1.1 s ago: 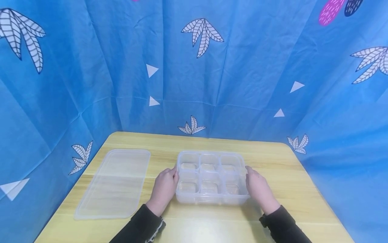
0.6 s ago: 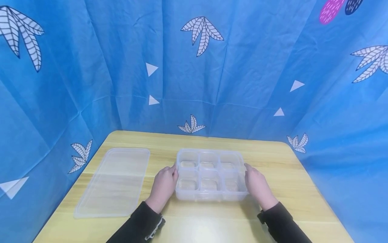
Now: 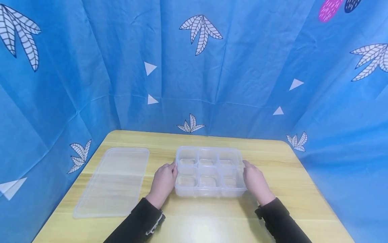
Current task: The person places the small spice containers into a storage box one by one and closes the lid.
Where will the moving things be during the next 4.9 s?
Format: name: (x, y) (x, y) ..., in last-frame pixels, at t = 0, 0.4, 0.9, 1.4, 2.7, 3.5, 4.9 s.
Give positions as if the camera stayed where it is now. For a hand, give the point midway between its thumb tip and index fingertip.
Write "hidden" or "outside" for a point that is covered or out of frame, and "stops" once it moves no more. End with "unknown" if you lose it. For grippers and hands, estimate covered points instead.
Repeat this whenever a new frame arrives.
translucent rectangular plastic lid: (116, 180) (116, 180) (116, 180) (116, 180) (116, 180) (120, 176) (142, 146)
left hand: (171, 166) (172, 165) (154, 164) (115, 165) (81, 183) (84, 171) (121, 141)

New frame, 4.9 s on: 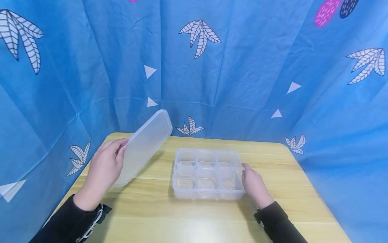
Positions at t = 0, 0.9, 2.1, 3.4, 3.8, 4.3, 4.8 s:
translucent rectangular plastic lid: (142, 148) (176, 150) (197, 165) (203, 167) stops
left hand: (121, 143) (166, 157) (189, 185) (193, 189) (178, 176) (166, 162) (164, 162)

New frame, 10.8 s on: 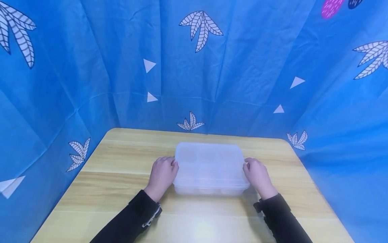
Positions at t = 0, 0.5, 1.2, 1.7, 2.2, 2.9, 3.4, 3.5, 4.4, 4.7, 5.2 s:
right hand: (242, 162) (242, 162) (242, 163) (242, 163) (242, 160) (241, 157) stops

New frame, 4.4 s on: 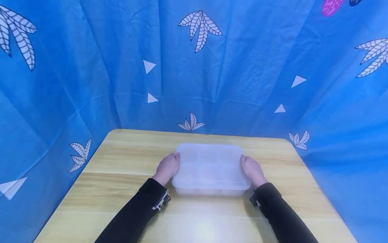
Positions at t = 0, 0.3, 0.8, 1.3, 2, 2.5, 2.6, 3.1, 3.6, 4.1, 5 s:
left hand: (173, 156) (174, 156) (173, 156) (173, 155) (173, 155) (172, 159) (172, 160) (171, 175) (174, 186) (174, 182) (171, 162)

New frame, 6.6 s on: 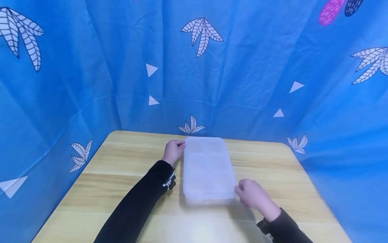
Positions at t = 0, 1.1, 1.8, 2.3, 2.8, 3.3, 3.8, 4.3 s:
left hand: (181, 143) (181, 145) (181, 160) (178, 153) (179, 154) stops
right hand: (234, 193) (233, 191) (227, 166) (226, 155) stops

